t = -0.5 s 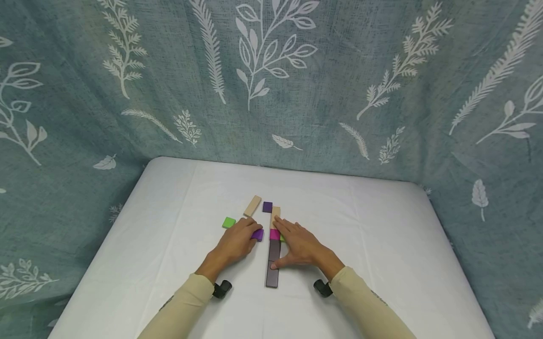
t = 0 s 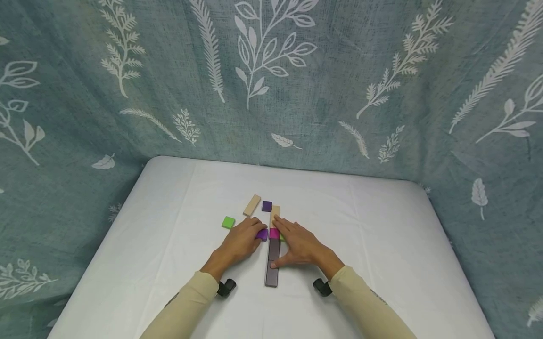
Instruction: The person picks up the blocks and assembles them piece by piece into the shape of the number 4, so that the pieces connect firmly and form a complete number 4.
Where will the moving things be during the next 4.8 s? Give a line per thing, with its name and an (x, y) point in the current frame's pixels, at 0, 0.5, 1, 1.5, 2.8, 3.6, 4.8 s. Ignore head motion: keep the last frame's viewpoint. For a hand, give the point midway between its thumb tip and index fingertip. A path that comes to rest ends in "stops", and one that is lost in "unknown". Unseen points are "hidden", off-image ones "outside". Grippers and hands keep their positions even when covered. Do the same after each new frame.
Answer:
left hand: (270, 230) (272, 229) (272, 230) (272, 230) (243, 217) (238, 220) (247, 225)

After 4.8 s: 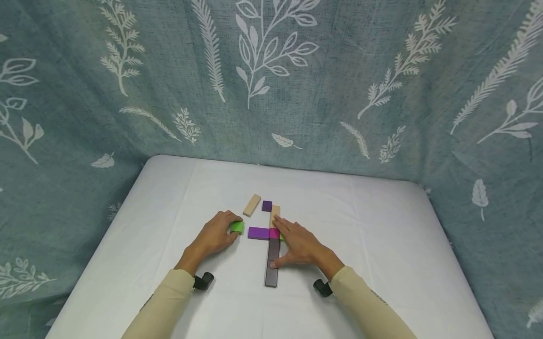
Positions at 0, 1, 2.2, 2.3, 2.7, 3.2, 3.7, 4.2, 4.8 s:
left hand: (247, 225) (253, 229) (253, 229) (253, 229) (254, 229) (253, 223) (251, 211) (252, 206) (256, 203)

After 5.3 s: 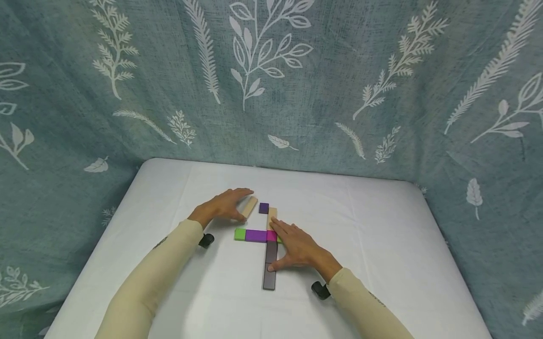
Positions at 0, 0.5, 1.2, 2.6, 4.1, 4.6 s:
light wooden rectangular block: (249, 208) (249, 207) (248, 207) (242, 216) stops

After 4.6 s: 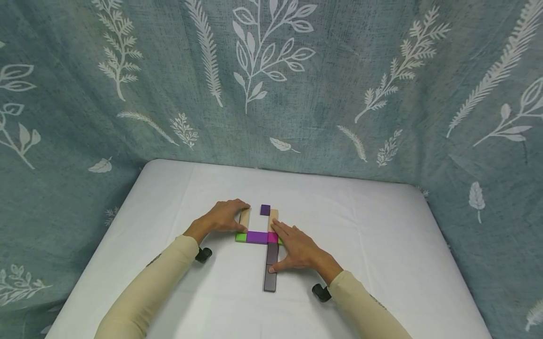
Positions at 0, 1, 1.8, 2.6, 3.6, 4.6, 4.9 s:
dark purple square block: (265, 210) (265, 210) (265, 210) (266, 211) (258, 203) (247, 201) (247, 203)
left hand: (256, 216) (258, 213) (266, 204) (274, 207) (267, 201) (256, 200) (255, 200)

